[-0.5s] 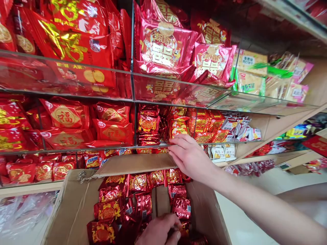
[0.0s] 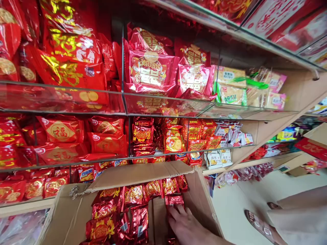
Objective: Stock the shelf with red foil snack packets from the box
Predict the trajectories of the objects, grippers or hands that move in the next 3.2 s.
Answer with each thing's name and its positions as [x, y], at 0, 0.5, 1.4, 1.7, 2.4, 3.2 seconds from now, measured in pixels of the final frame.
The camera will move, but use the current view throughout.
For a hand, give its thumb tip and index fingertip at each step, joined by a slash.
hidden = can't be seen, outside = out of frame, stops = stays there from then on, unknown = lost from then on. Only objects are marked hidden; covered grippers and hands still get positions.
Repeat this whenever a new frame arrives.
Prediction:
red foil snack packet: [174, 202] [165, 204] [156, 189] [157, 192] [161, 214] [156, 201]
right hand: [174, 231]/[168, 220] [164, 210]/[165, 205] [166, 185]/[165, 180] [168, 195]/[168, 186] [171, 195]/[169, 209] [163, 213]/[170, 197]

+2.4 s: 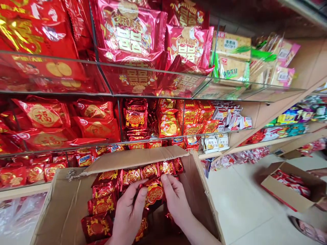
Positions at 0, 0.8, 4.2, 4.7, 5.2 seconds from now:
red foil snack packet: [153, 193] [148, 182] hidden hidden hidden
left hand: [145, 188]/[147, 181] [140, 179]/[137, 176] unknown
right hand: [163, 176]/[161, 189] [155, 192]/[162, 178] [171, 182]/[162, 176] [171, 183]/[165, 181] [157, 183]/[158, 181]

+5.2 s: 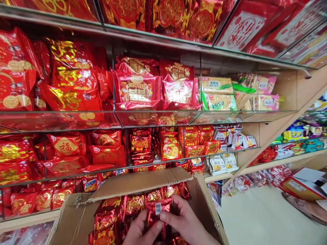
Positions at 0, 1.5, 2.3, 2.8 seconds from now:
red foil snack packet: [158, 214] [156, 219] [157, 208] [158, 138]
left hand: [161, 218]/[160, 209] [141, 201]/[145, 209] [140, 205]/[140, 191] [156, 222]/[157, 215]
right hand: [163, 212]/[164, 209] [168, 206]/[168, 214] [162, 219]/[163, 211] [160, 142]/[161, 137]

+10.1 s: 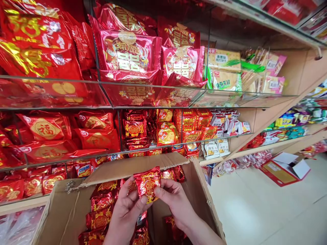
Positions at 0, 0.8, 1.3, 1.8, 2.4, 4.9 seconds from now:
red foil snack packet: [148, 184] [144, 206] [151, 204] [157, 202] [157, 133] hidden
left hand: [148, 193]/[137, 176] [142, 202]/[138, 176] unknown
right hand: [155, 189]/[154, 189] [158, 193]/[156, 193] [161, 192]/[160, 192] [159, 207]/[157, 193] [160, 137]/[161, 132] [159, 185]/[161, 199]

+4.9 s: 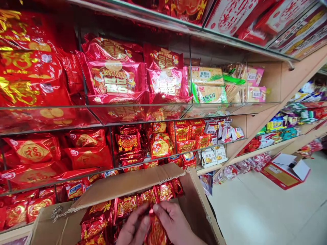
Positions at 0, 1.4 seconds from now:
red foil snack packet: [156, 230] [148, 221]
left hand: [147, 216]/[149, 205] [131, 212]/[135, 202]
right hand: [155, 203]/[158, 219] [156, 198]/[162, 213]

